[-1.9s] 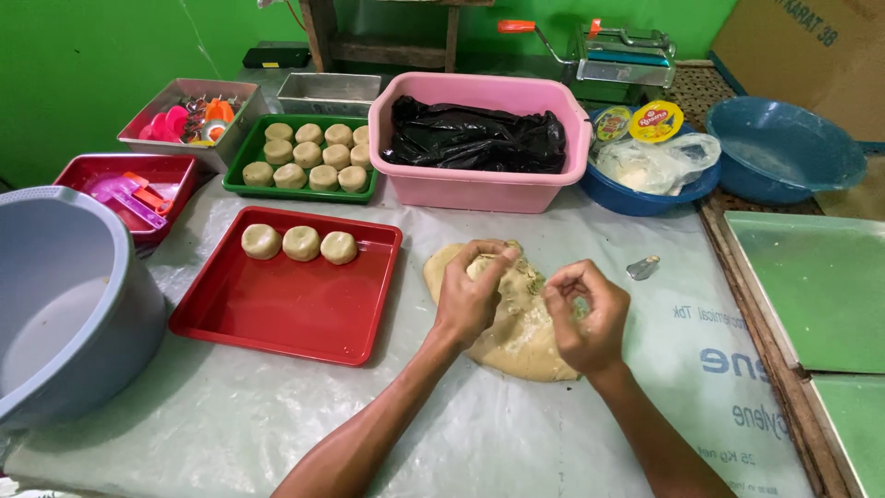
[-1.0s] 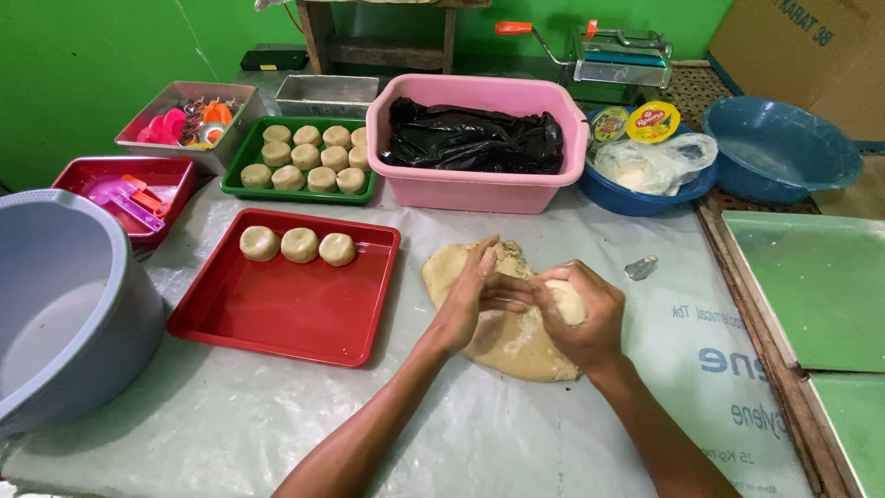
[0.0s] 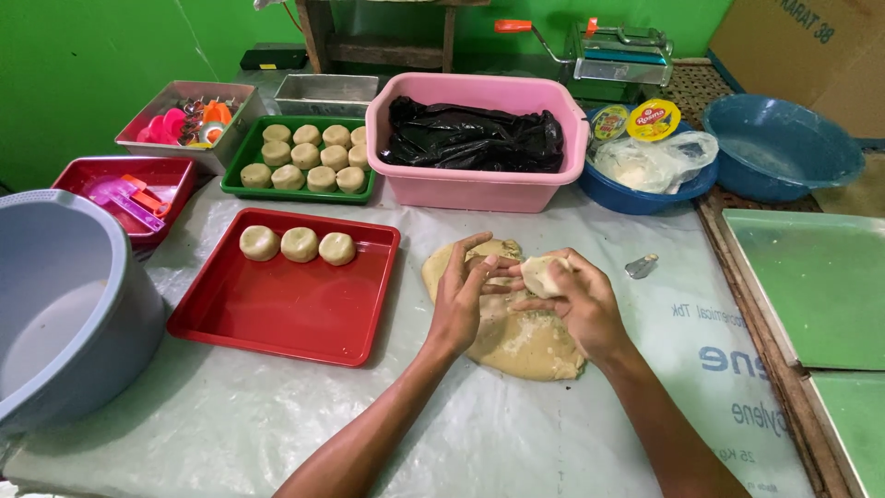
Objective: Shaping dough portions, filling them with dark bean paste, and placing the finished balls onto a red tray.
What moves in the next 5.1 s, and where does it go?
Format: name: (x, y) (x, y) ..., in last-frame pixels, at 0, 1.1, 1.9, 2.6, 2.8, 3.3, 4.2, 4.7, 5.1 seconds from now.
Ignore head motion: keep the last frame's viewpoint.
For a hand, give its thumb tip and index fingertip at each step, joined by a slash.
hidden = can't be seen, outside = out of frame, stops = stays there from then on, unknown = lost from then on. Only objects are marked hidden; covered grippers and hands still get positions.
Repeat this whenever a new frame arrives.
small dough ball: (543, 275) (575, 276) (473, 277) (494, 290) (526, 304) (606, 289) (493, 290) (479, 286) (476, 293)
left hand: (490, 255)/(490, 236) (496, 263)/(492, 240) (497, 263)/(483, 228) (479, 249)/(504, 231) (462, 252)/(523, 251) (480, 250)/(538, 254) (511, 271)/(500, 240) (482, 241)/(495, 252) (462, 248)/(492, 252)
right hand: (552, 259)/(532, 261) (552, 260)/(540, 280) (515, 305)/(542, 331) (503, 315)/(514, 271) (494, 309)/(497, 271) (563, 258)/(569, 302) (485, 320)/(496, 279) (526, 292)/(522, 260) (504, 309)/(509, 270)

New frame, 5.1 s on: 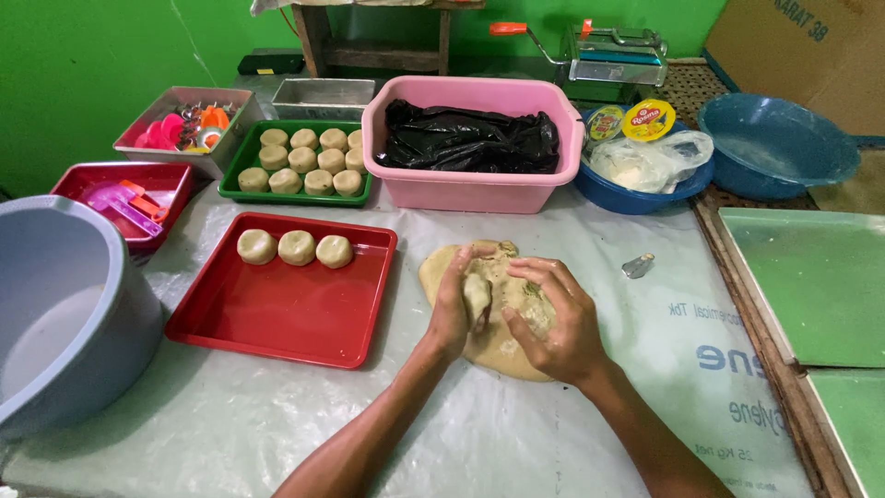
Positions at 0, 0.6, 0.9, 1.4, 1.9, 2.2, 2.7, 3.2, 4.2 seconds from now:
small dough ball: (476, 295) (555, 307) (593, 295) (539, 284) (547, 292) (530, 289) (523, 297) (516, 295) (483, 280)
left hand: (461, 249)/(492, 253) (480, 255)/(505, 241) (473, 247)/(510, 247) (478, 249)/(503, 249) (482, 252)/(499, 254) (483, 253)/(501, 256) (480, 254)/(500, 253) (523, 294)/(533, 265) (504, 256)/(506, 244)
right hand: (503, 310)/(508, 272) (530, 284)/(529, 282) (573, 258)/(565, 304) (555, 266)/(524, 261) (547, 271)/(532, 267) (516, 291)/(511, 258) (520, 295)/(504, 262) (507, 306)/(510, 258) (524, 288)/(536, 251)

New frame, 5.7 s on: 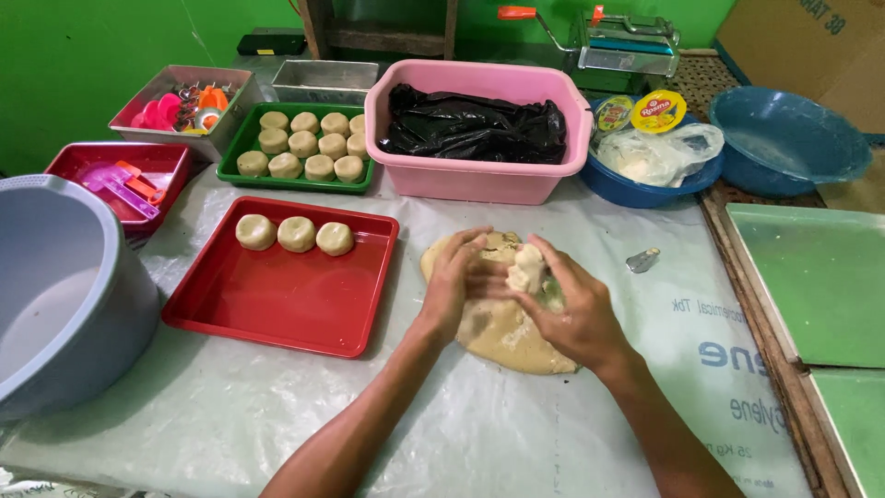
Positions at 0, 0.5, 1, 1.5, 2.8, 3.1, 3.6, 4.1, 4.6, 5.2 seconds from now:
small dough ball: (526, 270) (536, 274) (524, 273) (519, 279) (524, 282) (512, 296) (517, 296) (511, 272) (533, 278) (526, 293)
left hand: (481, 235)/(491, 230) (503, 242)/(505, 248) (529, 294)/(510, 223) (525, 274)/(504, 215) (509, 248)/(510, 242) (514, 258)/(523, 270) (517, 311)/(517, 260) (526, 285)/(496, 215) (544, 292)/(521, 232) (536, 287)/(507, 228)
right hand: (513, 294)/(530, 237) (525, 276)/(528, 264) (535, 271)/(512, 267) (511, 306)/(517, 260) (556, 264)/(543, 294) (522, 286)/(512, 279) (505, 324)/(511, 268) (494, 314)/(535, 236) (529, 291)/(530, 246) (499, 324)/(530, 237)

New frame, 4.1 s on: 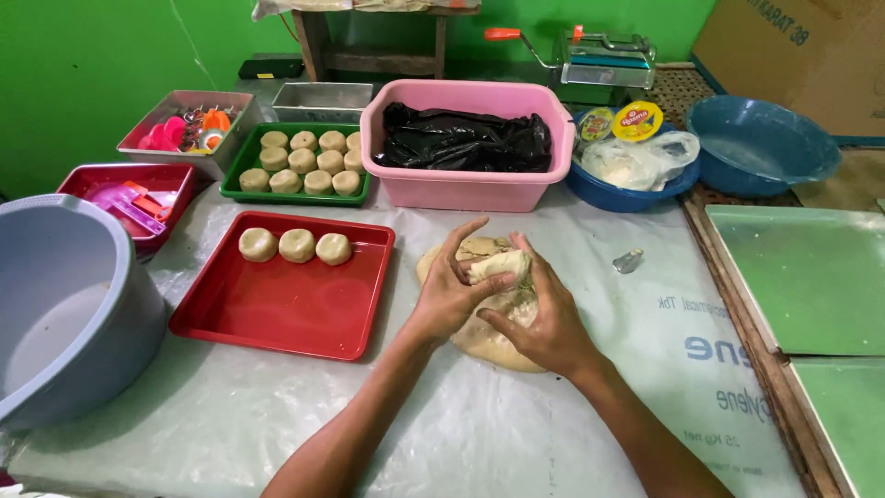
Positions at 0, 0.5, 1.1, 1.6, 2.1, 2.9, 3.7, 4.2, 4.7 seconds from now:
small dough ball: (498, 271) (519, 277) (513, 291) (513, 290) (523, 299) (580, 283) (549, 291) (542, 281) (475, 272)
left hand: (512, 284)/(483, 218) (530, 290)/(507, 233) (522, 285)/(494, 230) (537, 292)/(494, 235) (534, 302)/(496, 230) (516, 280)/(501, 242) (506, 262)/(501, 248) (498, 260)/(508, 253) (507, 262)/(487, 220)
right hand: (482, 313)/(519, 236) (516, 291)/(515, 246) (487, 323)/(514, 237) (513, 303)/(502, 257) (506, 328)/(498, 253) (594, 234)/(565, 285) (536, 263)/(532, 266) (556, 263)/(536, 273) (492, 297)/(515, 244)

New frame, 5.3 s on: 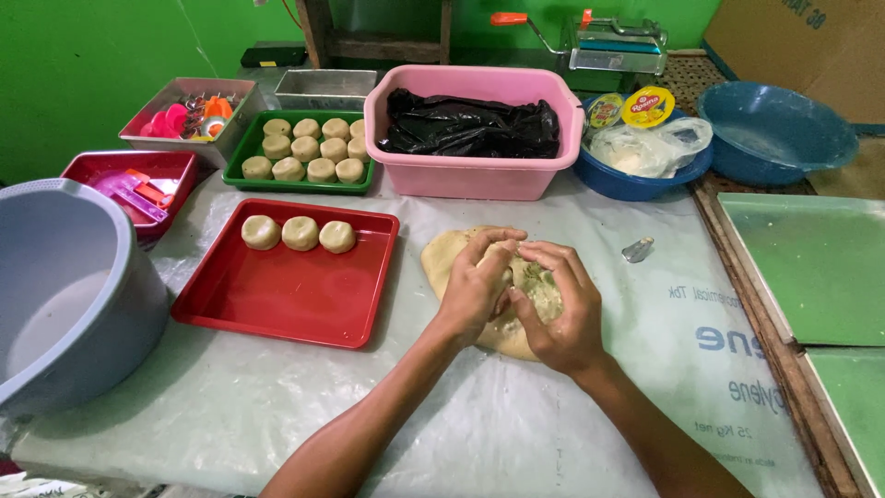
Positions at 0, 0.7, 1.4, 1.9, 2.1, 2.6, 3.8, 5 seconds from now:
small dough ball: (498, 286) (483, 294) (489, 293) (508, 308) (530, 296) (503, 297) (516, 296) (486, 294)
left hand: (507, 242)/(521, 232) (441, 225)/(490, 205) (441, 230)/(437, 168) (509, 311)/(477, 182) (561, 327)/(506, 197) (513, 299)/(473, 187) (515, 269)/(478, 199) (467, 243)/(435, 178)
right hand: (513, 285)/(518, 249) (486, 305)/(470, 275) (506, 303)/(486, 239) (522, 282)/(508, 329) (580, 279)/(534, 272) (550, 280)/(497, 231) (556, 294)/(512, 221) (509, 304)/(490, 237)

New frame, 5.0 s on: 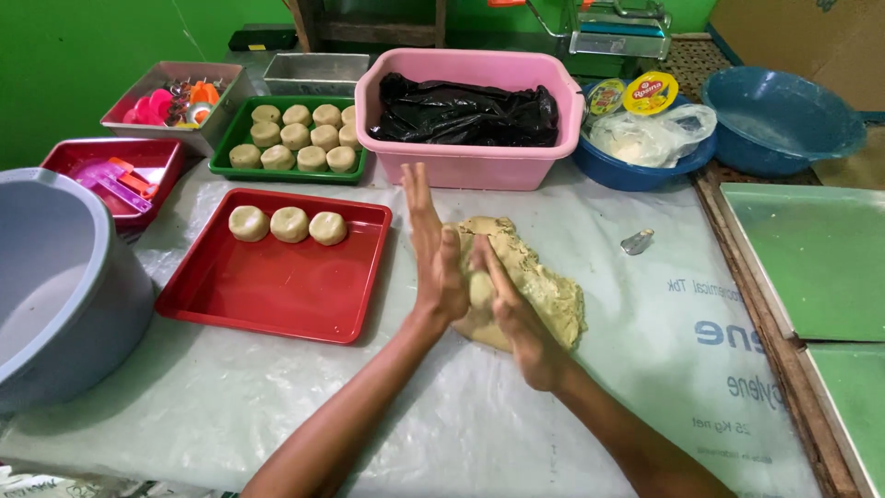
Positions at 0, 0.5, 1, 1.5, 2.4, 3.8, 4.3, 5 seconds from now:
small dough ball: (480, 289) (524, 303) (592, 310) (508, 262) (527, 279) (540, 287) (521, 288) (532, 291)
left hand: (459, 237)/(427, 169) (535, 277)/(508, 205) (612, 335)/(594, 252) (526, 274)/(476, 198) (531, 271)/(501, 214) (549, 300)/(517, 219) (536, 281)/(503, 207) (550, 304)/(508, 209)
right hand: (502, 300)/(484, 230) (549, 260)/(511, 229) (696, 225)/(612, 179) (508, 299)/(509, 220) (503, 299)/(500, 246) (503, 300)/(510, 272) (494, 312)/(493, 243) (502, 310)/(500, 263)

